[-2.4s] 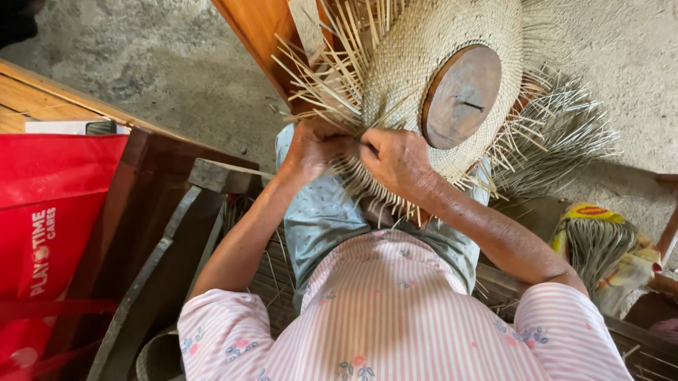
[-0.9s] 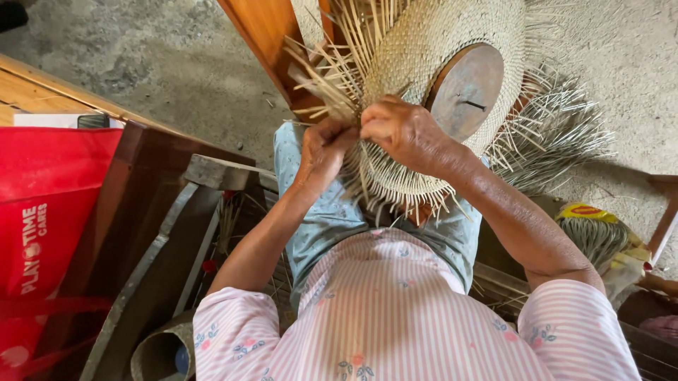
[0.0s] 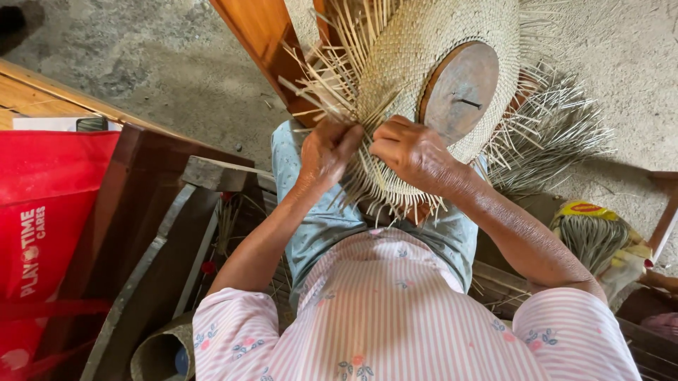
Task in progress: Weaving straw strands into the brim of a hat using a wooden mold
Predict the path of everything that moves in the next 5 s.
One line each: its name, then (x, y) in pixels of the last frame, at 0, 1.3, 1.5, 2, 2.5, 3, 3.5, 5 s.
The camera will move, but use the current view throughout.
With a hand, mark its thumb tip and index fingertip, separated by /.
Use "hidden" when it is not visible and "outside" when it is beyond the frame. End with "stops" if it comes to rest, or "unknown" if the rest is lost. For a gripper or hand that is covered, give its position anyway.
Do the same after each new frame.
left hand: (365, 128)/(360, 138) (358, 131)/(344, 131) (352, 120)/(336, 143) (355, 139)/(354, 133) (351, 131)/(347, 132) (356, 133)/(356, 127) (358, 128)/(359, 127) (363, 118)/(354, 125)
right hand: (374, 146)/(384, 155) (353, 146)/(356, 147) (326, 172)/(327, 170) (352, 140)/(373, 155) (369, 112)/(364, 115) (355, 138)/(349, 137) (356, 118)/(352, 119) (372, 138)/(365, 141)

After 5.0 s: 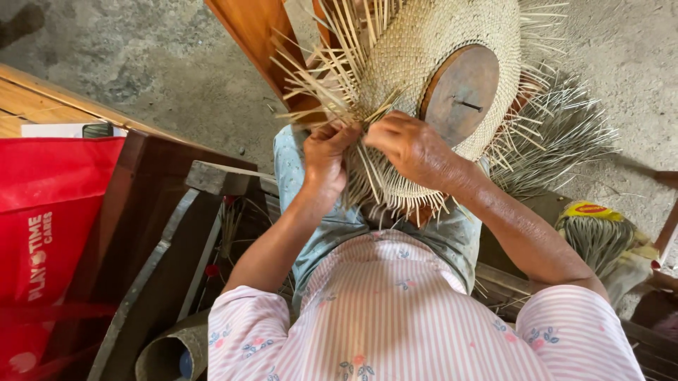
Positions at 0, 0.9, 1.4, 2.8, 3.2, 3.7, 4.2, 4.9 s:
left hand: (364, 120)/(355, 128) (350, 127)/(342, 132) (355, 136)/(356, 127) (356, 130)/(355, 135) (358, 129)/(356, 133) (359, 125)/(359, 123) (362, 122)/(353, 122) (348, 126)/(343, 128)
right hand: (373, 140)/(366, 143) (346, 161)/(337, 150) (359, 134)/(366, 145) (360, 119)/(359, 123) (348, 107)/(348, 113) (370, 138)/(369, 138) (374, 138)/(367, 135) (354, 136)/(357, 140)

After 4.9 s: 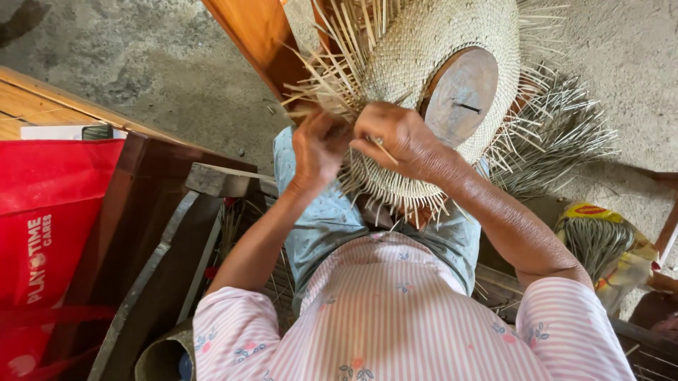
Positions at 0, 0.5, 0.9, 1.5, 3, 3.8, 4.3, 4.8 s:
left hand: (348, 128)/(342, 130) (357, 134)/(362, 127) (352, 128)/(352, 127) (351, 132)/(348, 127) (357, 124)/(358, 127) (361, 121)/(354, 118) (353, 123)/(345, 123) (357, 128)/(348, 128)
right hand: (353, 138)/(357, 142) (350, 138)/(364, 143) (356, 131)/(366, 145) (351, 121)/(338, 112) (350, 115)/(360, 114) (366, 124)/(357, 108) (351, 131)/(350, 126) (366, 126)/(358, 116)

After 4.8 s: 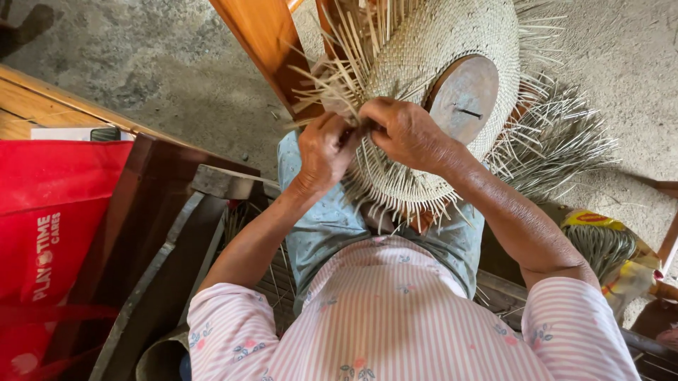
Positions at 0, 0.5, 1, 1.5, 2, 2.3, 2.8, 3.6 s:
right hand: (370, 129)/(362, 120) (357, 140)/(355, 133) (368, 132)/(374, 133) (354, 118)/(352, 115) (361, 103)/(361, 120) (365, 117)/(360, 114) (351, 104)/(362, 104) (361, 105)/(359, 115)

